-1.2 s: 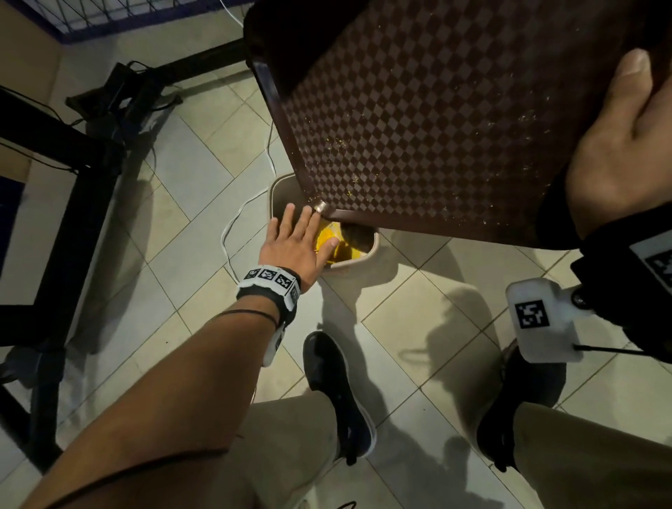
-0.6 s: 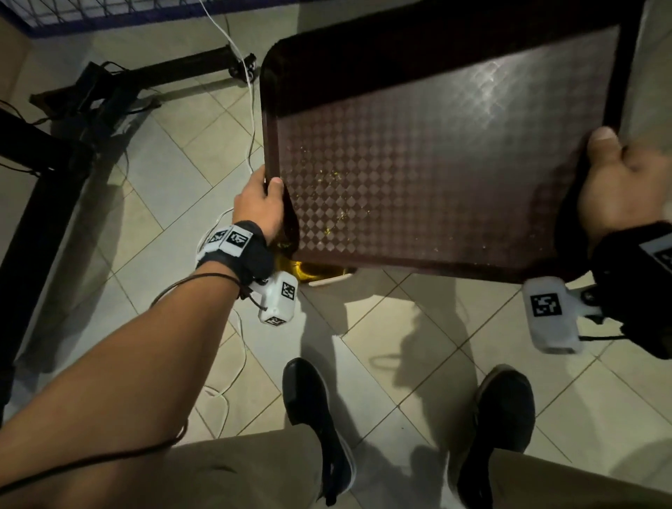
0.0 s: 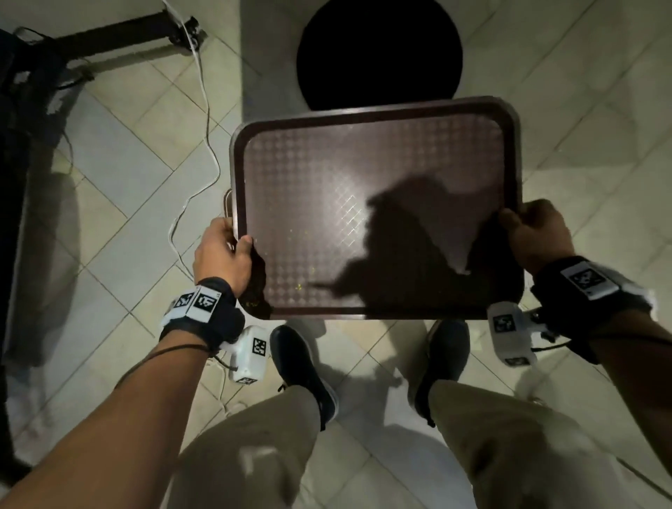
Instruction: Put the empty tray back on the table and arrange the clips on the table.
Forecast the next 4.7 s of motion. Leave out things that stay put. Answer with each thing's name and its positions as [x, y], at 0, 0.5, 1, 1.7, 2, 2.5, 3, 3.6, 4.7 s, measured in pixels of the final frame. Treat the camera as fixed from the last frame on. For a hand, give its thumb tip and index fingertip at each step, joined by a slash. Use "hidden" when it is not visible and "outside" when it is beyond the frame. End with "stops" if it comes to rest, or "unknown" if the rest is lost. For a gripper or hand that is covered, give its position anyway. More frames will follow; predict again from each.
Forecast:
brown plastic tray: [376, 212] [479, 297] hidden hidden hidden hidden hidden hidden hidden
left hand: [246, 234]/[239, 228] [131, 335]/[116, 314] unknown
right hand: [503, 209]/[515, 214] outside unknown

